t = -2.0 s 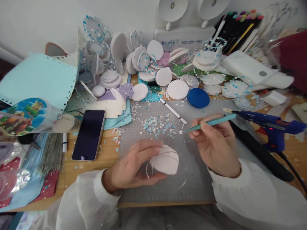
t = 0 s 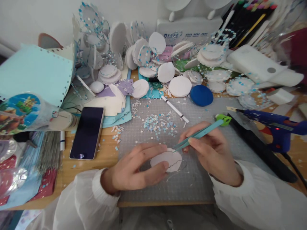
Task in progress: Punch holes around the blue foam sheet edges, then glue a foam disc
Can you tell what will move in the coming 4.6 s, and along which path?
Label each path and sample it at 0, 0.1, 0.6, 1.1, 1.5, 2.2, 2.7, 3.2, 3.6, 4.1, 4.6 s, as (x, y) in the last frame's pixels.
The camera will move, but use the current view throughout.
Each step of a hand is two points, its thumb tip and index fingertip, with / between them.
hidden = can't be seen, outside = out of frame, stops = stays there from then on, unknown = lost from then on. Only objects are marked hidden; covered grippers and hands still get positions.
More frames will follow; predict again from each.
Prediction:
teal tweezers: (200, 134) (199, 134) (199, 135) (196, 135) (196, 133) (186, 133) (189, 128) (206, 122) (193, 130) (197, 130) (200, 142)
white foam disc with wire loops: (166, 161) (167, 161) (168, 162) (167, 162) (167, 160) (165, 161) (161, 166) (161, 160) (165, 163) (165, 165) (164, 166)
left hand: (162, 174)/(165, 167) (162, 174)/(166, 168) (165, 175)/(167, 165) (165, 176)/(166, 163) (164, 175)/(167, 159) (163, 175)/(166, 153) (161, 182)/(163, 153) (161, 179)/(159, 145) (166, 180)/(166, 147) (167, 183)/(171, 153) (157, 147)/(159, 143)
right hand: (189, 139)/(189, 137) (188, 139)/(189, 138) (189, 138)/(189, 138) (189, 139)/(188, 138) (189, 136)/(188, 136) (184, 133)/(185, 132) (189, 124)/(190, 125) (189, 123)/(194, 123) (181, 133)/(181, 134) (183, 132)/(185, 133) (182, 144)/(187, 143)

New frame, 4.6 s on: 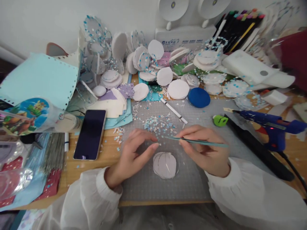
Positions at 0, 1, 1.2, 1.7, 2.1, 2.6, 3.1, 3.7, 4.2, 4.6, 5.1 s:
teal tweezers: (197, 141) (188, 140) (192, 143) (185, 140) (178, 140) (188, 140) (185, 139) (180, 140) (182, 132) (181, 131) (180, 134)
left hand: (157, 147)/(159, 143) (143, 137)/(148, 143) (150, 140)/(153, 140) (143, 137)/(149, 138) (141, 137)/(148, 139) (155, 144)/(156, 139) (149, 141)/(154, 141) (145, 139)/(152, 141) (157, 144)/(158, 133) (152, 140)/(155, 137) (150, 139)/(153, 135)
right hand: (180, 143)/(184, 142) (174, 141)/(175, 141) (178, 145)/(182, 144) (173, 142)/(173, 142) (169, 141)/(167, 142) (177, 141)/(180, 141) (173, 141)/(174, 141) (170, 140)/(169, 141) (173, 134)/(177, 134) (176, 134)/(180, 133) (174, 136)/(179, 135)

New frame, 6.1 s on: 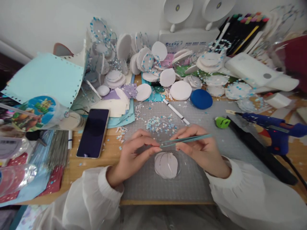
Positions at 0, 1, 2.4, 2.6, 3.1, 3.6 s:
left hand: (160, 150)/(159, 146) (159, 151)/(159, 148) (160, 148)/(162, 148) (159, 147)/(161, 147) (155, 141)/(157, 145) (156, 143)/(158, 145)

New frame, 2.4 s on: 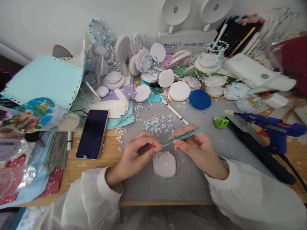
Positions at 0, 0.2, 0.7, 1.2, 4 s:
teal tweezers: (182, 137) (183, 137) (188, 138) (186, 141) (222, 172)
left hand: (160, 149)/(161, 149) (159, 148)/(160, 148) (154, 142)/(156, 145) (156, 144)/(157, 145) (160, 165)/(166, 161)
right hand: (176, 142)/(179, 139) (175, 142)/(179, 140) (180, 141)/(183, 140) (176, 145)/(180, 143) (199, 160)/(204, 162)

